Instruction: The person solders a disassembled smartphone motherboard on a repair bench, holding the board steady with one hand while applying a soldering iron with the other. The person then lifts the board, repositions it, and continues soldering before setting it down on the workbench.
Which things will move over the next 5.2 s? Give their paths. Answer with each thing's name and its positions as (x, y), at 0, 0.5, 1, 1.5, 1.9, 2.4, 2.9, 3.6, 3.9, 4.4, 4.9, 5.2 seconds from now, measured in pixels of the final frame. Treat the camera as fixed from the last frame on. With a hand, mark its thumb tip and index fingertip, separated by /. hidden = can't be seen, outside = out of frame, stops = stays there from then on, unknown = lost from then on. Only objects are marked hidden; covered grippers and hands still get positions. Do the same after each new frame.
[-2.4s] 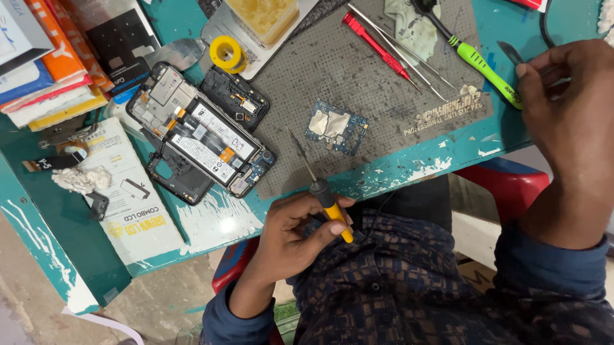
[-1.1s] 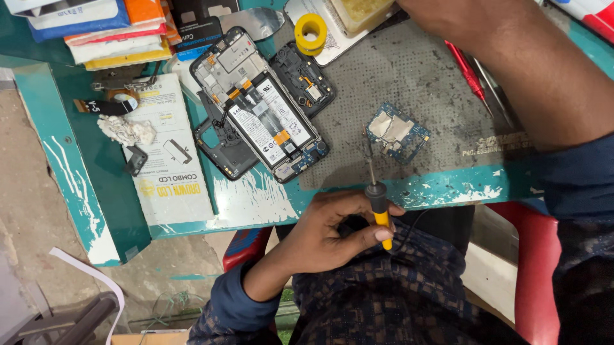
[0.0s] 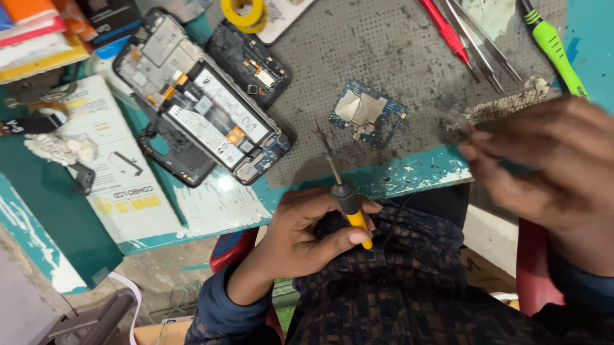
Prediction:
scalpel with dark handle: (491, 150) (459, 141) (449, 137) (449, 139) (470, 123) (460, 108) (445, 114) (455, 89) (441, 81) (429, 71) (433, 75) (432, 77)
left hand: (365, 237)/(369, 214) (374, 236)/(376, 205) stops
right hand: (467, 150)/(483, 139) (435, 144)/(432, 133) (431, 145)/(426, 132) (432, 150)/(429, 137) (455, 124)/(460, 114) (449, 108)/(454, 99) (432, 113)/(428, 110) (452, 92)/(458, 74) (444, 80)/(451, 69) (432, 72)/(445, 71) stops

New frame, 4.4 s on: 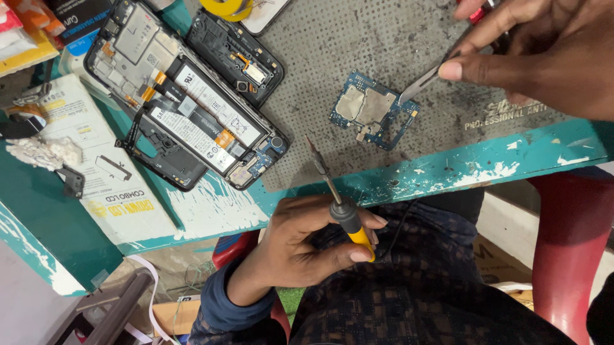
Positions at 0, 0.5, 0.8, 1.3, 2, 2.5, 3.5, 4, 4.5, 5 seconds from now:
soldering iron with yellow and grey handle: (345, 214) (345, 215) (344, 215) (345, 215) (323, 215) (370, 217) outside outside outside (500, 166)
scalpel with dark handle: (446, 62) (450, 66) (449, 69) (448, 70) hidden hidden outside outside hidden hidden
left hand: (369, 261)/(375, 226) (370, 261)/(374, 226) (369, 261)/(376, 225) (370, 260)/(377, 226) (350, 253)/(356, 227) (397, 252)/(401, 228) (419, 196)/(440, 137) (373, 155)/(407, 93) (365, 141)/(396, 65) (354, 133)/(376, 56)
right hand: (449, 66)/(464, 63) (455, 66)/(464, 60) (453, 66)/(463, 62) (449, 68)/(458, 61) outside outside/(554, 309) outside outside outside (481, 178)/(513, 159)

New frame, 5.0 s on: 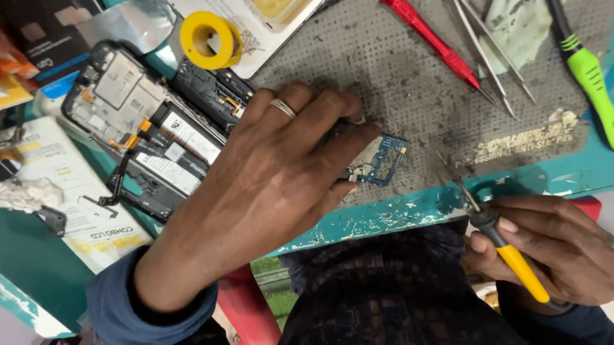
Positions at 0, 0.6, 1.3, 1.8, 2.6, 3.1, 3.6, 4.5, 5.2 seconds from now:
soldering iron with yellow and grey handle: (485, 221) (470, 223) (460, 221) (459, 220) (495, 233) (560, 231) (459, 229) stops
blue smartphone motherboard: (369, 156) (367, 153) (367, 154) (366, 155) (369, 154) (364, 149) (390, 136) (395, 140) (395, 140)
left hand: (347, 201)/(369, 135) (338, 161)/(375, 114) (340, 159)/(377, 113) (343, 162)/(376, 117) (385, 175)/(381, 92) (356, 171)/(391, 97) (374, 147)/(410, 90) (390, 162)/(420, 120) unknown
right hand: (468, 230)/(498, 218) (467, 231)/(477, 219) (452, 234)/(470, 223) (450, 243)/(462, 223) (472, 250)/(490, 229) (550, 238)/(537, 217) (459, 248)/(462, 233) (464, 258)/(463, 242) (462, 258)/(462, 241)

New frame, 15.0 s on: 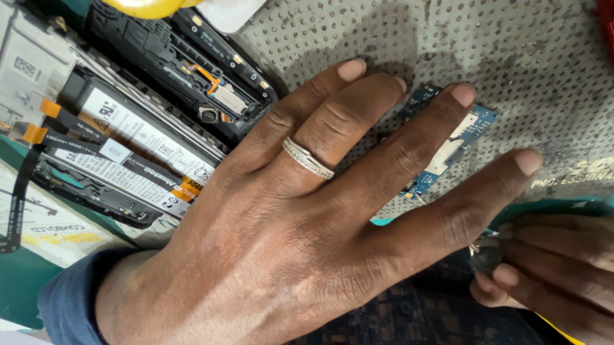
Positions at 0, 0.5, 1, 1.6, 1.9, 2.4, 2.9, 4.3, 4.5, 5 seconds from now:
soldering iron with yellow and grey handle: (485, 257) (519, 266) (496, 253) (542, 249) (505, 246) (520, 229) (511, 223) (501, 230) stops
blue smartphone motherboard: (438, 148) (441, 150) (429, 152) (405, 178) (409, 187) (426, 131) stops
left hand: (437, 232)/(509, 178) (435, 216)/(519, 170) (429, 194)/(524, 153) (376, 205)/(534, 166) (384, 207)/(525, 153) (382, 192)/(417, 131) (384, 205)/(382, 164) (384, 205)/(387, 166) (381, 204)/(386, 163) (383, 211)/(383, 168)
right hand: (479, 279)/(504, 270) (524, 279)/(535, 263) (486, 275)/(511, 260) (519, 246)/(544, 232) (496, 258)/(513, 250) (505, 246)/(543, 243) (494, 241)/(536, 239) (495, 249)/(524, 246) (494, 248)/(523, 245) (495, 250)/(520, 243)

